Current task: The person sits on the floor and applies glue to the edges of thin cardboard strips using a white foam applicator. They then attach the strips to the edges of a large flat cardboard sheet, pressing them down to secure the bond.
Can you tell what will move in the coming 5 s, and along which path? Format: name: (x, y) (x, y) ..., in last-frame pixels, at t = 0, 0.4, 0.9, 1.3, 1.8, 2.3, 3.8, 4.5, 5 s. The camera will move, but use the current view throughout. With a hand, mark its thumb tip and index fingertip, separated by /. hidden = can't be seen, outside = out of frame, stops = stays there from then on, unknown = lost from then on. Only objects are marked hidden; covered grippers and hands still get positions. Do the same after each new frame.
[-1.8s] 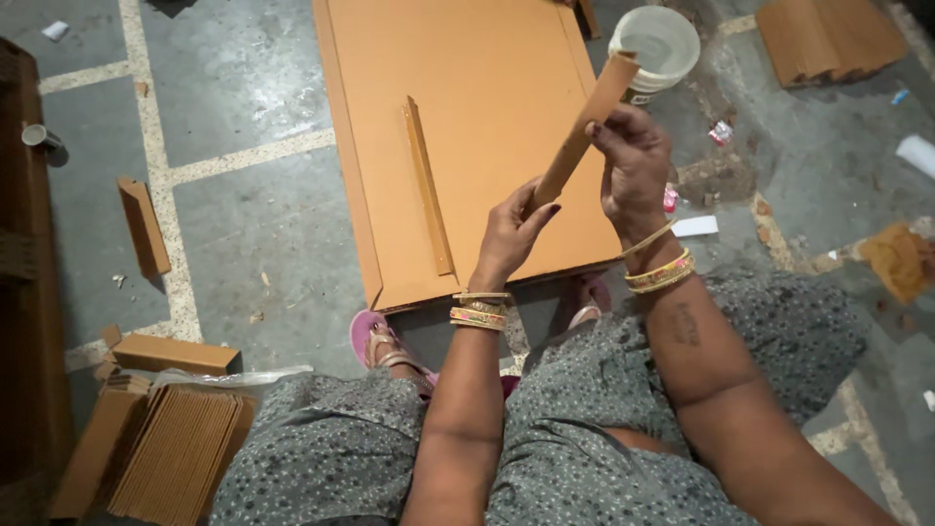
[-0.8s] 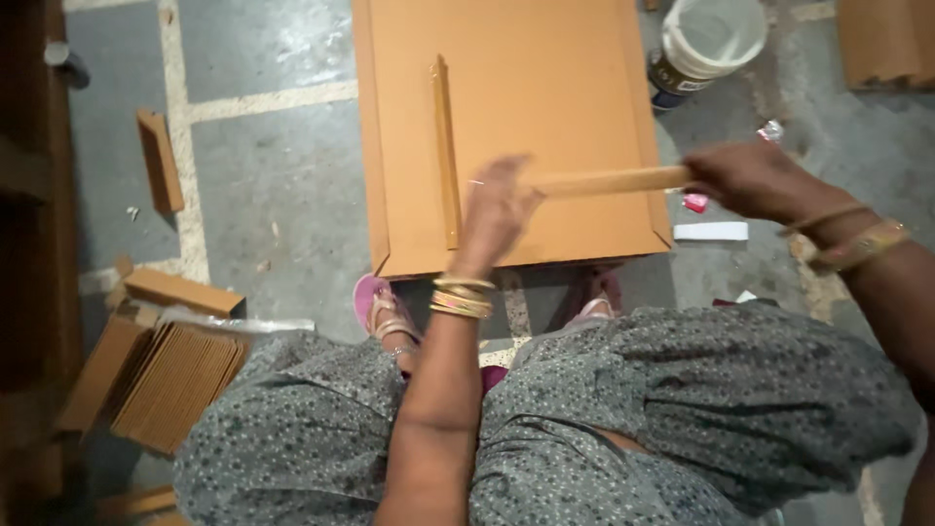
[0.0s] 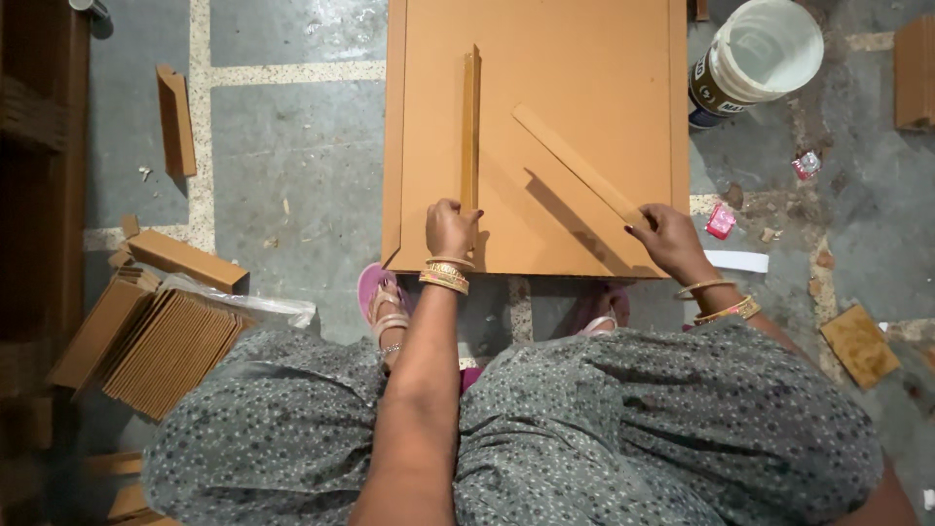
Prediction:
folded cardboard strip: (581, 169) (587, 170) (595, 169) (600, 164) (713, 173) (683, 175) hidden (686, 120) (675, 120)
folded cardboard strip: (470, 139) (477, 134) (469, 129) (467, 129) (458, 167) (458, 153) (363, 128) (357, 111) (351, 109)
left hand: (480, 212)/(455, 207) (494, 215)/(462, 195) (466, 183)/(454, 192) (468, 192)/(456, 197) (441, 212)/(448, 220) (432, 203)/(452, 201) (356, 170)/(368, 176) (351, 172)/(359, 173) (347, 166)/(357, 169)
right hand: (629, 228)/(639, 218) (630, 232)/(640, 222) (634, 234)/(643, 229) (646, 229)/(651, 227) (707, 223)/(704, 221) (687, 217)/(680, 218) (676, 174)/(674, 172) (685, 176)/(680, 174) (675, 174)/(665, 171)

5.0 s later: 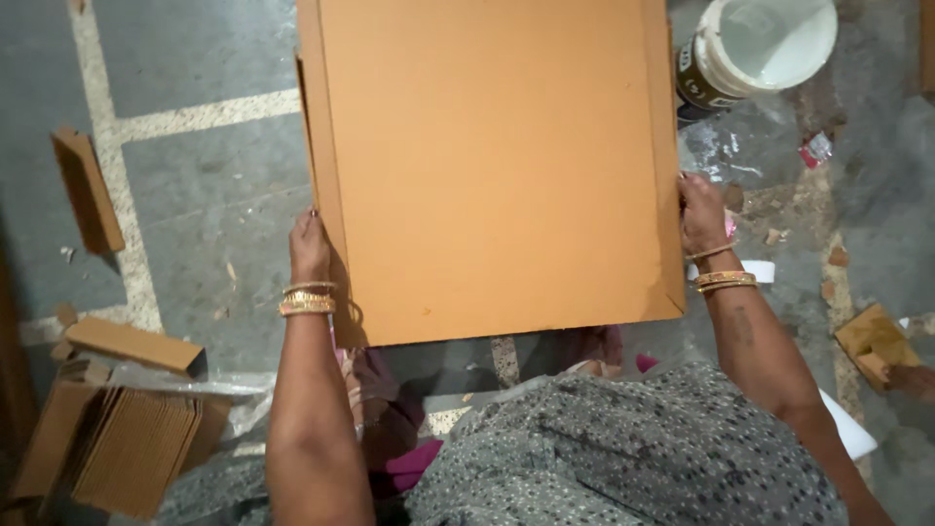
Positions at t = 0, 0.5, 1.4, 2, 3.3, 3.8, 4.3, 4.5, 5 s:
folded cardboard strip: (310, 150) (311, 156) (300, 157) (295, 149) (287, 152) (296, 146) (305, 160) (302, 161) (296, 176)
left hand: (317, 209)/(330, 208) (347, 215)/(333, 212) (339, 213)/(321, 209) (335, 213)/(320, 206) (325, 177)/(307, 191) (331, 181)/(313, 197) (337, 231)/(337, 257) (336, 233)/(331, 251) (327, 239)/(315, 252)
right hand: (678, 178)/(667, 175) (656, 187)/(653, 184) (668, 175)/(654, 175) (657, 178)/(649, 176) (644, 164)/(650, 163) (646, 176)/(651, 183) (646, 215)/(652, 217) (645, 213)/(654, 218) (651, 201)/(633, 203)

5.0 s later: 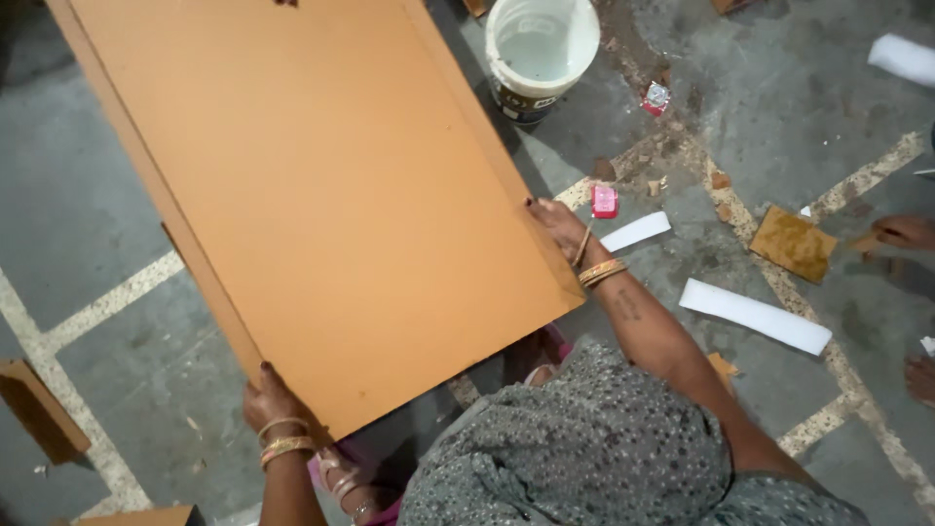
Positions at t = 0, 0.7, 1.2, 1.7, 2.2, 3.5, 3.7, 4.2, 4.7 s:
folded cardboard strip: (213, 319) (182, 308) (193, 309) (198, 310) (202, 321) (222, 307) (202, 291) hidden hidden
left hand: (265, 361)/(262, 376) (244, 360)/(229, 369) (229, 332)/(236, 347) (221, 309)/(223, 324) (203, 269)/(214, 288) (261, 329)/(257, 346) (259, 332)/(257, 353) (259, 339)/(251, 362) (240, 344)/(221, 363)
right hand: (524, 205)/(514, 212) (494, 202)/(510, 205) (482, 132)/(497, 139) (475, 107)/(487, 108) (465, 81)/(481, 100) (513, 190)/(519, 194) (517, 198)/(528, 197) (523, 209)/(536, 214) (528, 233)/(514, 221)

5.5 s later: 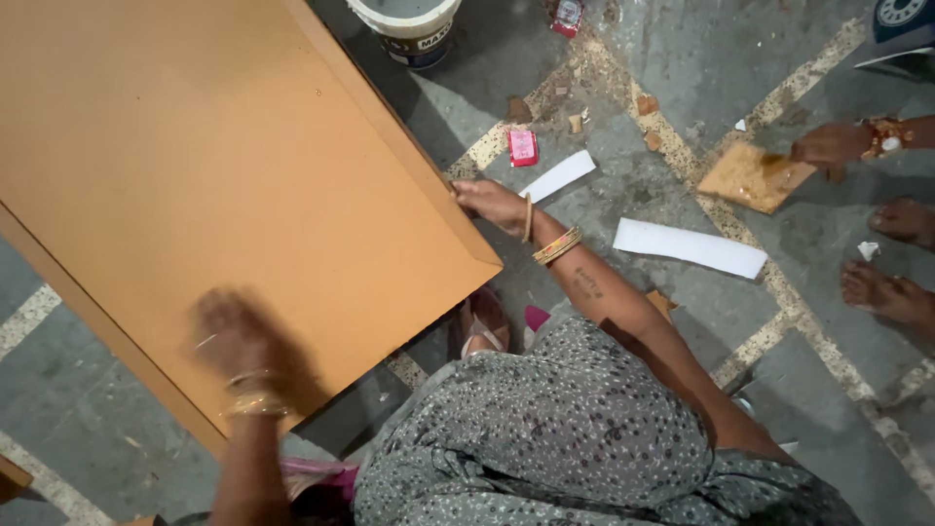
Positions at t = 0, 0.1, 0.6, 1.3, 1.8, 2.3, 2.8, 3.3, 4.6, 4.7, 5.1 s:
folded cardboard strip: (435, 171) (433, 168) (436, 168) (436, 156) (437, 147) (442, 153) (438, 149) (439, 154) hidden hidden hidden
left hand: (250, 314)/(229, 300) (377, 292)/(359, 260) (490, 278)/(477, 232) (492, 275)/(474, 227) (501, 277)/(484, 230) stops
right hand: (457, 202)/(444, 186) (459, 198)/(445, 181) (441, 178)/(440, 191) (447, 182)/(436, 190) (425, 156)/(428, 160) (445, 151)/(432, 159) (445, 154)/(433, 158) (431, 166)/(423, 166) (411, 139)/(418, 139) (414, 145)/(424, 147) (412, 146)/(419, 150)

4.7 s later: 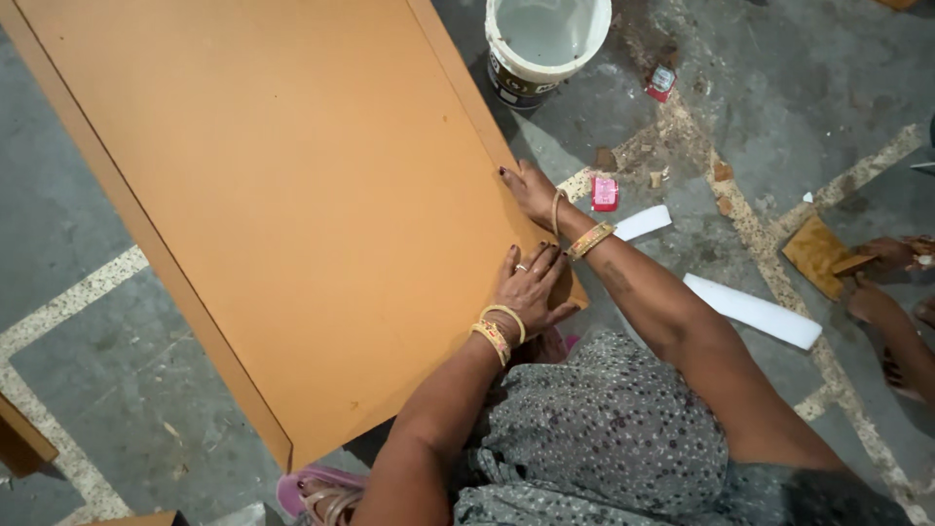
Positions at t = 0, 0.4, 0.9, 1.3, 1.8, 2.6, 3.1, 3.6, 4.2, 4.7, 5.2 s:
left hand: (575, 310)/(562, 255) (569, 309)/(561, 257) (224, 312)/(220, 331) (234, 313)/(237, 337) (244, 316)/(252, 335) (198, 208)/(196, 233) (185, 194)/(190, 219) (168, 179)/(177, 202) (181, 177)/(181, 203) (166, 143)/(181, 184) (151, 149)/(164, 181)
right hand: (502, 171)/(507, 175) (501, 172)/(502, 177) (505, 159)/(506, 165) (509, 144)/(524, 158) (508, 128)/(502, 139) (446, 38)/(469, 55) (441, 19)/(465, 28) (430, 9)/(454, 23) (436, 6)/(461, 17) outside outside

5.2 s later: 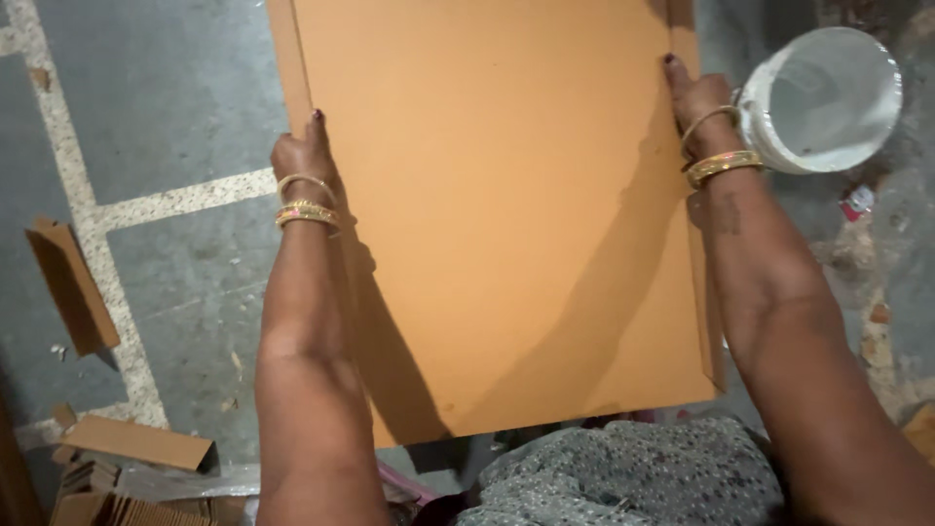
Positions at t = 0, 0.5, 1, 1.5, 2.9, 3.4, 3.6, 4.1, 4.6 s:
left hand: (317, 111)/(308, 143) (319, 220)/(316, 247) (322, 308)/(327, 324) (335, 291)/(330, 311) (330, 126)/(313, 148) (319, 149)/(302, 156) (334, 237)/(320, 243) (325, 210)/(308, 216) (304, 93)/(286, 100)
right hand: (668, 57)/(692, 93) (687, 131)/(701, 143) (666, 238)/(666, 249) (680, 246)/(684, 266) (676, 91)/(693, 112) (676, 117)/(682, 138) (671, 185)/(673, 191) (693, 166)/(690, 188) (688, 33)/(701, 59)

